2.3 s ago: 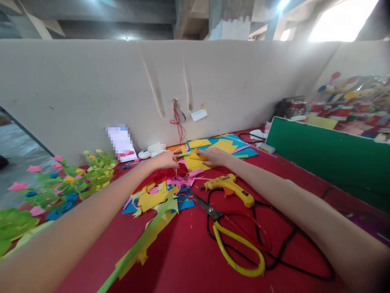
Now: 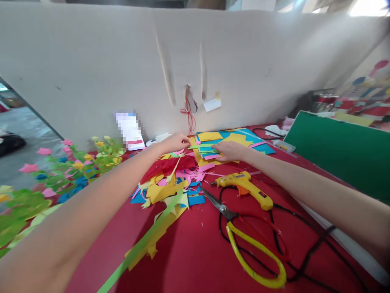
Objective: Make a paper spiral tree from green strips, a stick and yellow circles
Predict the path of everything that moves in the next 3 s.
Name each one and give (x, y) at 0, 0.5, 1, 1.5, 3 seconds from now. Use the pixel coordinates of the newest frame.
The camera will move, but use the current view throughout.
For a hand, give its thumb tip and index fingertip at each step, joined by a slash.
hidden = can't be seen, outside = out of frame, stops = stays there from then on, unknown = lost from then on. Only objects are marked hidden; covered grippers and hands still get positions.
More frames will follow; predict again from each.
thin yellow paper strip: (200, 146) (201, 145) (204, 145) (212, 110) (161, 232)
left hand: (192, 147)/(190, 146) (193, 150)/(192, 146) (198, 146)/(196, 142) (199, 99)/(199, 100) outside/(131, 282)

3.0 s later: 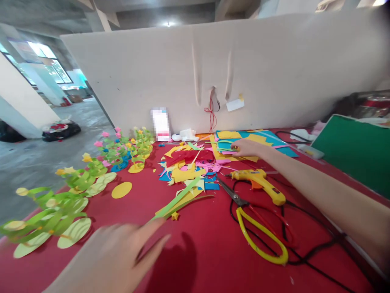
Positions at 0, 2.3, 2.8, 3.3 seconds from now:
large yellow paper sheet: (224, 156) (238, 144) (238, 121) (234, 60)
left hand: (159, 243)/(161, 228) (233, 143)/(230, 141) (224, 86)/(230, 90) outside
right hand: (232, 154)/(231, 150) (237, 146)/(235, 143) unknown

